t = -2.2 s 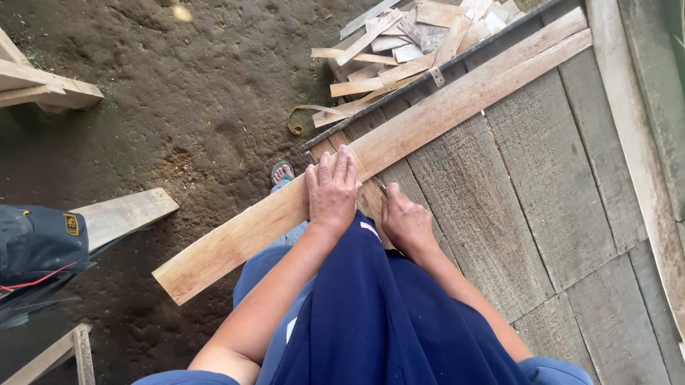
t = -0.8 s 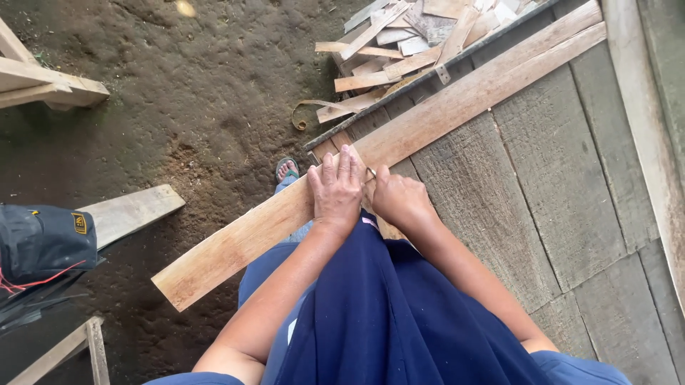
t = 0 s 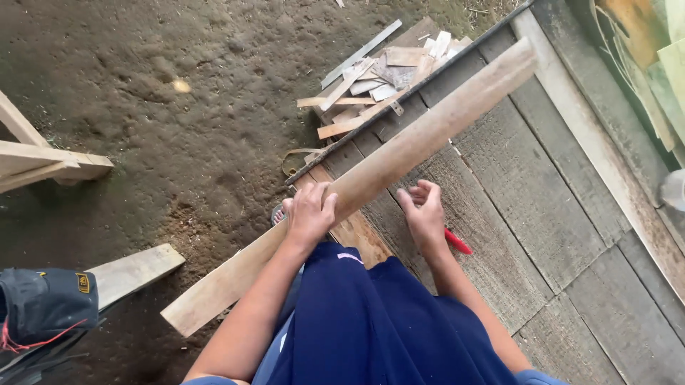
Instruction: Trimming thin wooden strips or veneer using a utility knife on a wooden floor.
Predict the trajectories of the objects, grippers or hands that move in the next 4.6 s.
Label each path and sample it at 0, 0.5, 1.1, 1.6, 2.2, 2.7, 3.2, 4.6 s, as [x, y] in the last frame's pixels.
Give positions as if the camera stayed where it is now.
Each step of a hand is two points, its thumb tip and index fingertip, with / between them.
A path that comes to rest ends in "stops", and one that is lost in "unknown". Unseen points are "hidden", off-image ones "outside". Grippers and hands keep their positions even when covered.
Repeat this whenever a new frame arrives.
red utility knife: [457, 242] [457, 242] [457, 242] [394, 258] [433, 203] [421, 183] [422, 190] [436, 278]
pinkish veneer strip with a cracked end: [359, 184] [410, 192] [422, 211] [416, 207] [414, 194] [414, 194] [414, 194] [608, 206]
left hand: [339, 196]/[331, 186] [352, 190]/[337, 206] [365, 214]/[358, 210] [411, 197]/[401, 194] [418, 212]/[418, 167] [405, 209]/[406, 163] [406, 207]/[407, 165] [417, 207]/[423, 202]
right hand: [396, 194]/[419, 185] [431, 178]/[439, 169] [470, 191]/[472, 186] [390, 267]/[400, 259] [436, 203]/[435, 205] [422, 185]/[425, 190] [424, 189]/[427, 196] [470, 215]/[474, 217]

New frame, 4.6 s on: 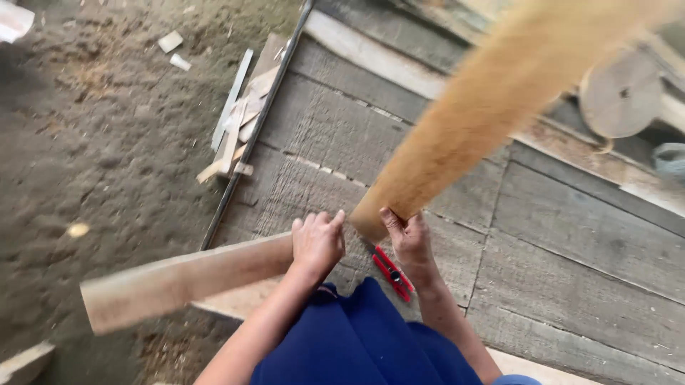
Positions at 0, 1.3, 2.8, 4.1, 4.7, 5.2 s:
pinkish veneer strip with a cracked end: [482, 107] [265, 206] [235, 127] [240, 116] [219, 172] [196, 222]
short tan veneer strip: [198, 278] [384, 202] [404, 188] stops
left hand: [339, 227]/[343, 215] [298, 231]/[251, 198] [238, 203]/[220, 169] [259, 234]/[247, 211] [271, 241]/[260, 220] [271, 260]/[265, 231]
right hand: [378, 212]/[384, 207] [382, 226]/[386, 194] [286, 122]/[300, 92] [306, 83]/[303, 54] [325, 147]/[322, 122] [288, 187]/[286, 158]

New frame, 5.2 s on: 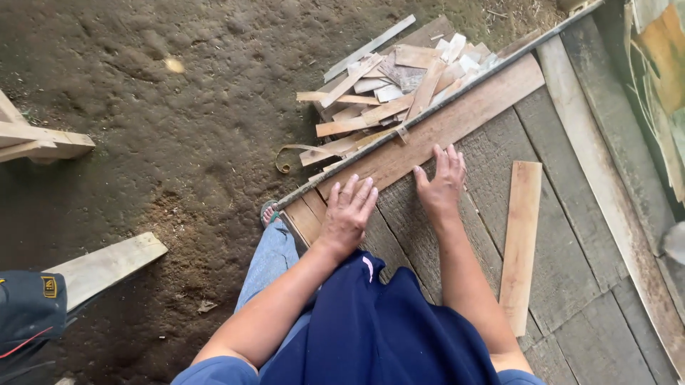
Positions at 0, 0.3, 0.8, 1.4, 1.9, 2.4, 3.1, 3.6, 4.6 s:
red utility knife: [438, 314] [438, 314] [438, 314] [438, 314] [438, 314] [412, 278] [470, 360] outside outside
short tan veneer strip: [520, 248] [520, 248] [484, 239] [482, 214] [391, 192] [385, 180] [434, 258] [479, 300] [474, 329]
left hand: [354, 217]/[375, 190] [338, 211]/[358, 187] [350, 223]/[368, 207] [366, 291]/[375, 290] [339, 241]/[342, 225] [324, 211]/[335, 201] [390, 324]/[398, 310] [430, 358]/[441, 342] [436, 333]/[429, 299]
right hand: [414, 170]/[434, 146] [395, 169]/[415, 145] [463, 240]/[498, 231] [479, 229]/[488, 227] [406, 262]/[411, 262] [387, 282]/[399, 275] [433, 341]/[441, 333] [488, 364]/[505, 361] outside

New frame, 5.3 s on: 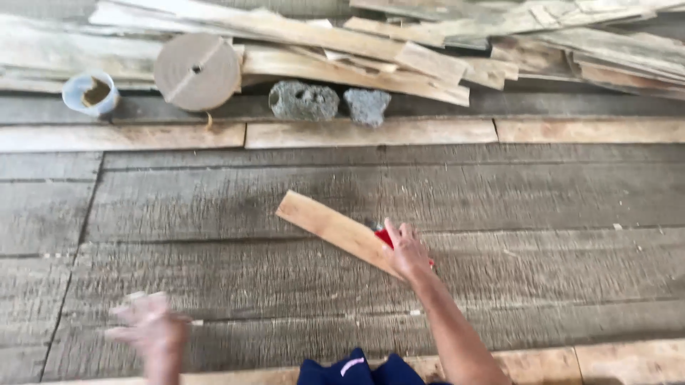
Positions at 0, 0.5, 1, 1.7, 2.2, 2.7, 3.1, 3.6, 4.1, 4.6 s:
red utility knife: [386, 238] [394, 227] hidden hidden hidden [381, 191] [365, 235] [492, 251] [634, 303] outside
short tan veneer strip: [345, 234] [349, 253] stops
long golden veneer strip with pale ends: [305, 32] [305, 32] [305, 32] [362, 19] [345, 62] [254, 143] [244, 189] [361, 200] [548, 236] outside
small pale veneer piece: [430, 62] [430, 62] [430, 45] [428, 20] [428, 20] hidden hidden hidden hidden hidden
left hand: [170, 317]/[159, 306] [375, 182]/[377, 168] [377, 68]/[375, 65] [372, 48]/[367, 52] [360, 83]/[354, 88] [310, 152]/[301, 147] [288, 195]/[282, 191] [376, 229]/[372, 209] [544, 268]/[542, 258] outside
right hand: [383, 247]/[386, 218] [394, 161]/[393, 152] [441, 66]/[437, 64] [437, 66]/[429, 54] [416, 134]/[424, 120] [379, 221]/[376, 202] [364, 234]/[361, 233] [483, 257]/[491, 235] [618, 308]/[643, 267] outside

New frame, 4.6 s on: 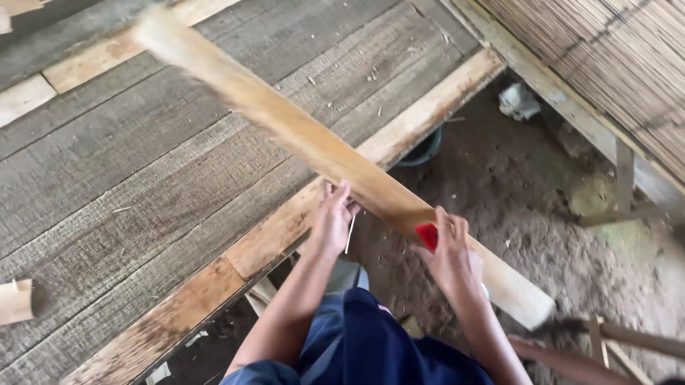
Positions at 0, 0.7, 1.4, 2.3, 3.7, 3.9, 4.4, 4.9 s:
red utility knife: [429, 236] [460, 147] [517, 32] [446, 107] [453, 85] [464, 94] [468, 89] [483, 73]
long golden veneer strip with pale ends: [342, 166] [408, 85] [338, 26] [402, 49] [407, 17] [417, 25] [418, 30] [432, 28]
left hand: [347, 180]/[337, 170] [394, 93]/[389, 90] [319, 6]/[311, 2] [428, 99]/[426, 100] outside outside outside [409, 30]/outside
right hand: [417, 251]/[439, 210] [447, 160]/[468, 132] [508, 40]/[507, 31] [441, 122]/[443, 87] [447, 89]/[456, 60] [455, 102]/[465, 73] [456, 89]/[473, 71] [475, 73]/[480, 68]

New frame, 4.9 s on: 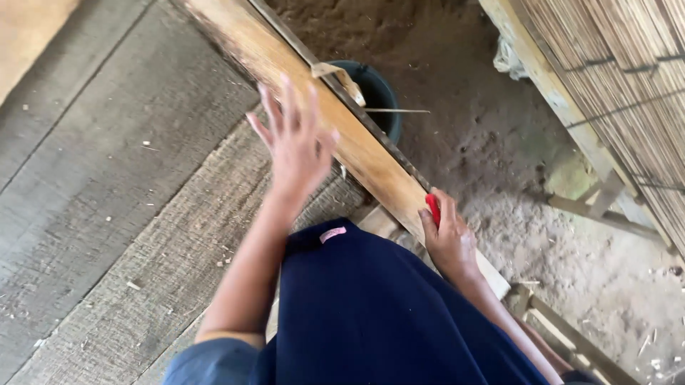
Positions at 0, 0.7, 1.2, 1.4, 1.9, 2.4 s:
red utility knife: [433, 209] [477, 217] [469, 229] [455, 235] [460, 243] [438, 231]
long golden veneer strip with pale ends: [359, 144] [372, 161] stops
left hand: [328, 125]/[310, 81] [390, 192]/[379, 150] [389, 196]/[378, 155] [390, 195]/[378, 156] [383, 192]/[381, 157] [393, 191]/[387, 154]
right hand: [422, 211]/[433, 192] [469, 202]/[473, 197] [485, 257]/[471, 237] [460, 260]/[471, 254] [457, 228]/[450, 225] [440, 204]/[428, 213]

